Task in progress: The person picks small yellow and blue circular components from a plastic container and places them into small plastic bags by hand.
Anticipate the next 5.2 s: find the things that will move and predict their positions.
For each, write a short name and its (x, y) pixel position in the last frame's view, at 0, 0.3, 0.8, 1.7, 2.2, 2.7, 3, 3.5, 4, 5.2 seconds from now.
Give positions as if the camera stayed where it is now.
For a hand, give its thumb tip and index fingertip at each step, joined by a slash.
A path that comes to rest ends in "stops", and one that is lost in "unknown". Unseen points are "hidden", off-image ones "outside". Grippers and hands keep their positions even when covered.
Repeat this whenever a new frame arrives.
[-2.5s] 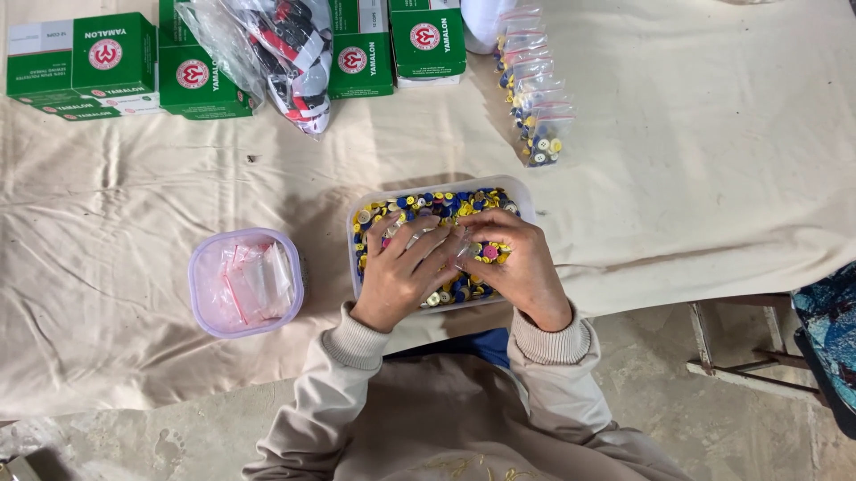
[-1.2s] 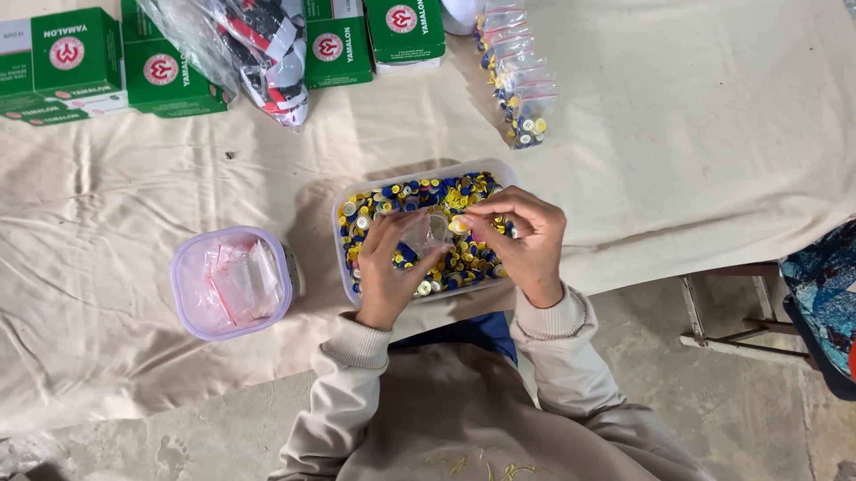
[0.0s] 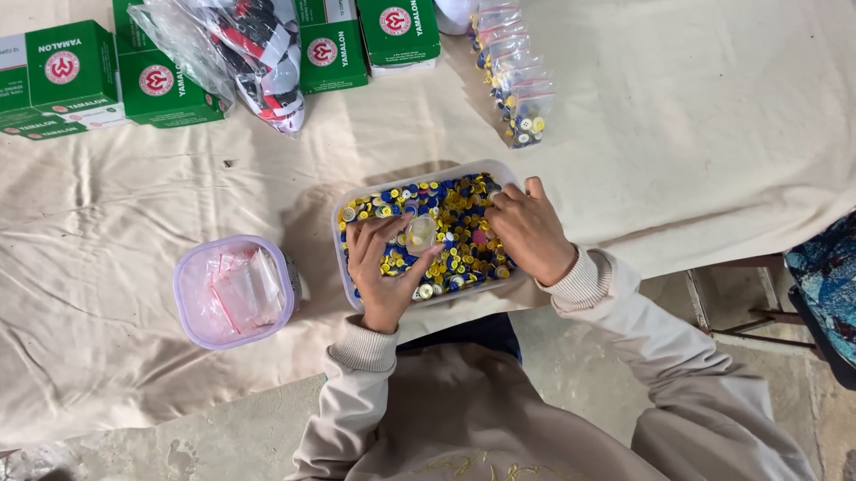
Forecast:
pink button: (479, 237) (479, 237) (479, 237) (479, 237) (479, 237) (479, 237) (479, 237) (479, 237) (479, 228) (432, 243)
blue button: hidden hidden hidden hidden (478, 205) (440, 226) hidden hidden hidden hidden
right hand: (496, 228)/(493, 223) (483, 229)/(485, 229) (444, 235)/(441, 232) (492, 202)/(487, 201) (471, 210)/(473, 203) (440, 229)/(437, 226) (433, 237)/(444, 233) (478, 230)/(479, 218) (469, 233)/(466, 227) (447, 221)/(445, 208)

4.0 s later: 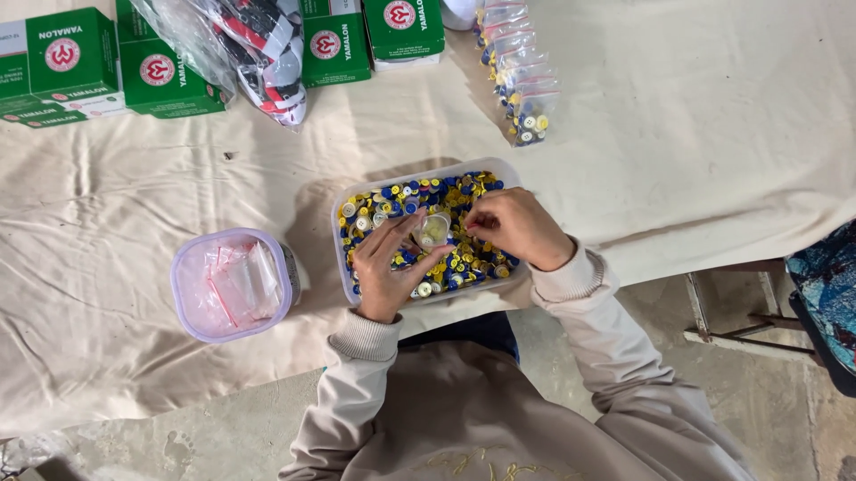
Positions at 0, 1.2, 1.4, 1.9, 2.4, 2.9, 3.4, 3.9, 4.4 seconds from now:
pink button: (480, 223) (432, 236) (422, 239) (426, 240) (427, 239) hidden hidden hidden hidden
yellow button: hidden hidden hidden hidden hidden hidden hidden (466, 209) (439, 222)
right hand: (469, 228)/(467, 222) (448, 215)/(446, 202) (473, 215)/(466, 211) (471, 230)/(469, 220) (462, 221)/(460, 211) (447, 219)/(447, 199) (468, 223)/(462, 212) (466, 214)/(459, 204) (440, 224)/(428, 210)

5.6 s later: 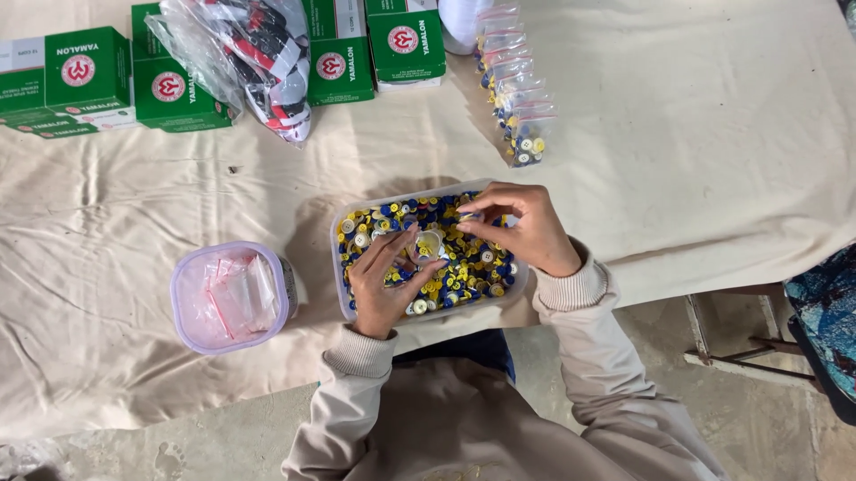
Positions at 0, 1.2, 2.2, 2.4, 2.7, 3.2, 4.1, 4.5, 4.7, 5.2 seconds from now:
yellow button: hidden hidden hidden hidden (455, 237) (429, 242) hidden hidden hidden hidden
right hand: (459, 229)/(456, 211) (415, 243)/(415, 242) (456, 238)/(455, 236) (454, 236)/(450, 234) (454, 242)/(452, 229) (436, 242)/(426, 233) (491, 234)/(482, 233) (494, 238)/(484, 240) (489, 241)/(487, 241) (481, 244)/(482, 243)

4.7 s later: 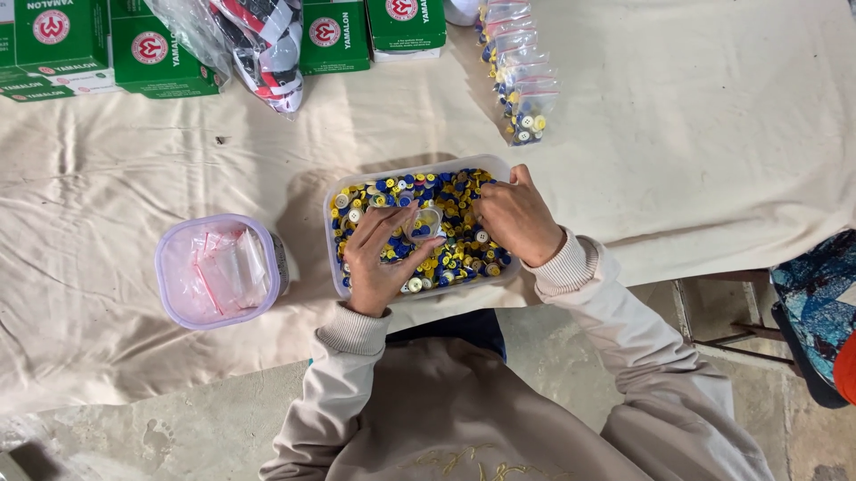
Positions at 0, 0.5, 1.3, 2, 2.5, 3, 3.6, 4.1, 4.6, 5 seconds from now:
small clear zip bag: (423, 224) (424, 223) (422, 224) (422, 224) (425, 223) (425, 223) (416, 223) (418, 234) (432, 212) (437, 190)
left hand: (437, 236)/(416, 207) (439, 236)/(417, 209) (438, 237)/(416, 208) (436, 236)/(415, 205) (438, 236)/(417, 204) (440, 236)/(418, 206) (434, 230)/(412, 208) (441, 238)/(409, 218) (447, 220)/(443, 205) (451, 202)/(453, 198)
right hand: (487, 219)/(485, 219) (479, 222)/(480, 221) (433, 221)/(431, 211) (464, 201)/(456, 191) (474, 203)/(472, 203) (464, 211)/(465, 206) (419, 216)/(426, 213) (427, 241)/(429, 214) (447, 179)/(444, 165) (443, 177)/(445, 168)

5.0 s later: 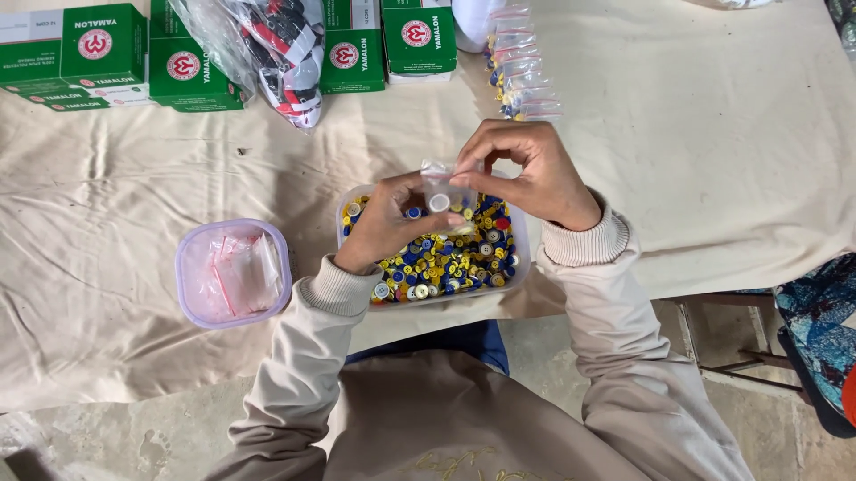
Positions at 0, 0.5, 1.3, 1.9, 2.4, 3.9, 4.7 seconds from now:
small clear zip bag: (448, 195) (477, 190) (543, 139) (545, 189) (546, 161) (539, 151) (539, 151)
left hand: (461, 207)/(463, 203) (488, 201)/(492, 186) (412, 192)/(405, 151) (176, 286)/(166, 266) (186, 290)/(181, 276) (191, 259)/(194, 284) (364, 248)/(354, 222)
right hand: (454, 182)/(456, 174) (486, 168)/(486, 141) (555, 137)/(562, 112) (547, 217)/(559, 181) (564, 155)/(559, 150) (563, 155)/(582, 142) (485, 220)/(482, 212)

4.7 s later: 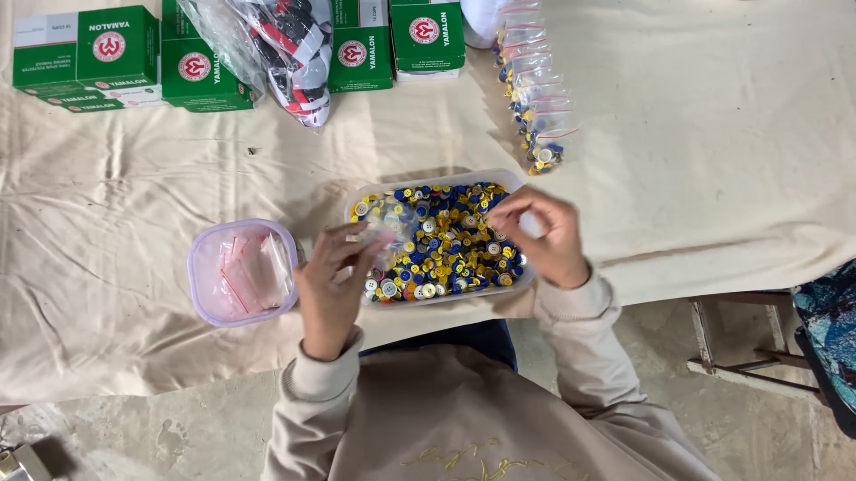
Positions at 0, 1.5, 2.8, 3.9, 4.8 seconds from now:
small clear zip bag: (387, 230) (421, 216) (424, 218) (431, 224) (439, 230)
left hand: (372, 248)/(361, 222) (420, 237)/(416, 241) (381, 220)/(372, 204) (444, 234)/(419, 199) (453, 240)/(430, 204)
right hand: (493, 219)/(490, 212) (441, 231)/(433, 226) (449, 229)/(458, 218) (501, 243)/(504, 235) (449, 230)/(450, 224)

